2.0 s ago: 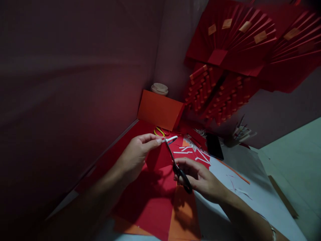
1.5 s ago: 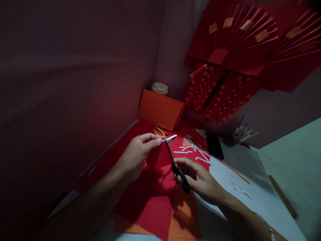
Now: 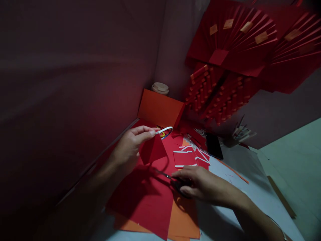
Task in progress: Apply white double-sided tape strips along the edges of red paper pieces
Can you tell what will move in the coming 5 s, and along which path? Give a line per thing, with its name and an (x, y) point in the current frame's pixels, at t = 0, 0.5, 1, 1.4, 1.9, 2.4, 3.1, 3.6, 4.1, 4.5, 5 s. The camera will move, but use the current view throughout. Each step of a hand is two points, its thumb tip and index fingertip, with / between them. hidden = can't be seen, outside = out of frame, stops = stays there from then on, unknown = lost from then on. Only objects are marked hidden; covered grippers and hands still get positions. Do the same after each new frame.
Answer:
black-handled scissors: (175, 181) (177, 191) stops
thin roll of white double-sided tape: (165, 132) (182, 164) (182, 173) (180, 167) (180, 177) (182, 175) (185, 175) (185, 175) (185, 176) (185, 176) (179, 186)
small red paper piece: (152, 149) (160, 170) (162, 168) (165, 149) (168, 175) (170, 154) (171, 172) (172, 173) (172, 173) (172, 172) (169, 169)
left hand: (159, 133)/(156, 134) (174, 154)/(171, 158) (173, 150)/(170, 153) (166, 137)/(159, 136) (178, 163)/(178, 164) (173, 148)/(176, 146) (181, 159)/(188, 156) (182, 159)/(188, 157) (182, 159)/(189, 157) (182, 160)/(188, 159) (177, 155)/(180, 156)
right hand: (182, 192)/(172, 186) (191, 162)/(181, 158) (182, 170)/(177, 161) (181, 164)/(183, 160) (177, 169)/(179, 166) (182, 162)/(181, 165) (182, 159)/(181, 162) (181, 160)/(182, 163) (181, 161)/(182, 164) (180, 161)/(181, 164) (179, 166)/(176, 161)

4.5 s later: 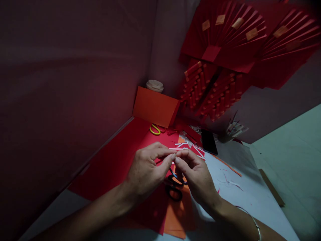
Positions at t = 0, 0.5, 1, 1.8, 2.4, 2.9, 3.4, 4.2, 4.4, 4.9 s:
black-handled scissors: (170, 187) (170, 187) (170, 187) (170, 187) (170, 187) (170, 187) (170, 187) (170, 187) (165, 183) (166, 181)
thin roll of white double-sided tape: (179, 172) (173, 182) (173, 178) (173, 177) (173, 179) (179, 179) (175, 178) (171, 153) (168, 145) (168, 143)
small red paper piece: (166, 169) (162, 166) (158, 157) (158, 156) (160, 157) (161, 164) (157, 174) (148, 158) (146, 153) (146, 150)
left hand: (175, 156)/(181, 155) (171, 152)/(174, 152) (165, 142)/(166, 145) (165, 141)/(166, 145) (164, 139)/(166, 143) (170, 153)/(167, 155) (172, 166)/(167, 166) (163, 144)/(156, 147) (160, 137)/(153, 141) (158, 137)/(157, 136)
right hand: (174, 157)/(175, 161) (172, 162)/(170, 157) (170, 163)/(170, 165) (172, 161)/(172, 159) (173, 161)/(174, 160) (173, 162)/(176, 165) (171, 167)/(172, 169) (188, 154)/(186, 146) (175, 183)/(173, 183) (174, 187)/(169, 180)

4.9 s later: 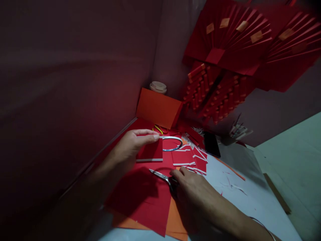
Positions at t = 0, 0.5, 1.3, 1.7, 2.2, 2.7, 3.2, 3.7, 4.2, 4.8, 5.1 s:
black-handled scissors: (170, 181) (184, 174) (175, 168) (173, 167) (173, 168) (173, 165) (175, 187) (166, 205) stops
thin roll of white double-sided tape: (172, 144) (165, 133) (171, 140) (171, 139) (171, 139) (169, 138) (161, 130) (175, 145) (167, 137) (166, 141) (166, 141)
small red paper piece: (150, 151) (145, 145) (152, 150) (154, 151) (154, 150) (152, 150) (145, 143) (157, 157) (188, 151) (185, 158) (185, 158)
left hand: (162, 137)/(161, 136) (155, 130)/(153, 129) (161, 136)/(159, 136) (162, 136)/(159, 137) (161, 136)/(160, 136) (161, 136)/(159, 137) (153, 129)/(150, 128) (167, 142)/(165, 143) (163, 135)/(161, 136) (161, 139)/(161, 137) (162, 139)/(161, 137)
right hand: (177, 188)/(171, 181) (187, 185)/(175, 170) (175, 176)/(169, 164) (173, 175)/(168, 164) (172, 175)/(166, 161) (171, 173)/(166, 162) (182, 195)/(168, 188) (176, 189)/(170, 182) (194, 154)/(197, 161) (158, 196)/(162, 182) (160, 199)/(163, 183)

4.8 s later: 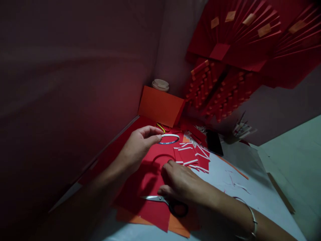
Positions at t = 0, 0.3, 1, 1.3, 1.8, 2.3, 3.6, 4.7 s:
black-handled scissors: (168, 202) (168, 202) (167, 207) (160, 211) (159, 219) (155, 232) (180, 215) (180, 215)
thin roll of white double-sided tape: (169, 139) (169, 138) (171, 140) (171, 140) (171, 141) (170, 140) (169, 145) (180, 135)
small red paper piece: hidden hidden hidden hidden hidden hidden (181, 161) (164, 150)
left hand: (164, 137)/(164, 135) (165, 136)/(163, 135) (169, 138)/(167, 136) (168, 137)/(166, 137) (168, 137)/(168, 137) (167, 137)/(166, 137) (169, 140)/(168, 141) (165, 144)/(164, 140)
right hand: (161, 193)/(165, 179) (163, 196)/(166, 180) (162, 203)/(164, 185) (158, 209)/(159, 186) (158, 211)/(158, 191) (158, 215)/(155, 199) (179, 149)/(178, 149) (183, 143)/(180, 140)

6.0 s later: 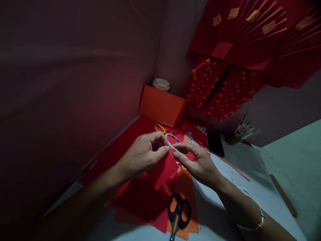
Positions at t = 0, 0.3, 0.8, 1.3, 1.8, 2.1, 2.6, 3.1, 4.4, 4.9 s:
thin roll of white double-sided tape: (174, 143) (177, 167) (184, 157) (176, 165) (178, 162) (179, 162) (177, 162) (174, 168) (176, 165) (185, 168)
small red paper piece: (163, 171) (159, 171) (159, 158) (159, 147) (162, 148) (162, 148) (161, 148) (161, 147) (161, 150) (164, 157)
left hand: (170, 149)/(169, 151) (168, 148)/(165, 149) (167, 138)/(164, 135) (164, 131)/(164, 131) (170, 136)/(171, 137) (171, 136)/(171, 137) (171, 137)/(172, 141) (167, 136)/(166, 137) (165, 132)/(163, 135) (171, 148)/(167, 146)
right hand: (174, 155)/(171, 148) (175, 155)/(168, 148) (181, 146)/(179, 150) (175, 153)/(172, 155) (175, 151)/(171, 153) (175, 151)/(171, 153) (174, 151)/(171, 155) (172, 154)/(169, 151) (175, 154)/(174, 152) (178, 153)/(178, 155)

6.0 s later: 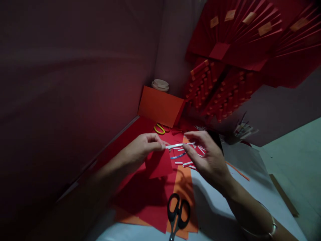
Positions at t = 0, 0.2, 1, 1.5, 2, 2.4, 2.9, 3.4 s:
black-handled scissors: (177, 217) (177, 217) (185, 182) (188, 165) (180, 167) (180, 166) (181, 169) (180, 170)
thin roll of white double-sided tape: (178, 151) (171, 141) (156, 123) (164, 130) (168, 134) (169, 134) (173, 137) (172, 139)
small red paper piece: (160, 163) (156, 156) (153, 143) (157, 151) (161, 155) (161, 152) (163, 157) (163, 159)
left hand: (166, 147)/(162, 148) (163, 140)/(157, 141) (157, 129)/(156, 131) (163, 136)/(161, 138) (166, 140)/(163, 143) (166, 138)/(164, 141) (169, 142)/(166, 145) (168, 143)/(166, 146)
right hand: (188, 147)/(186, 139) (187, 175)/(181, 169) unknown

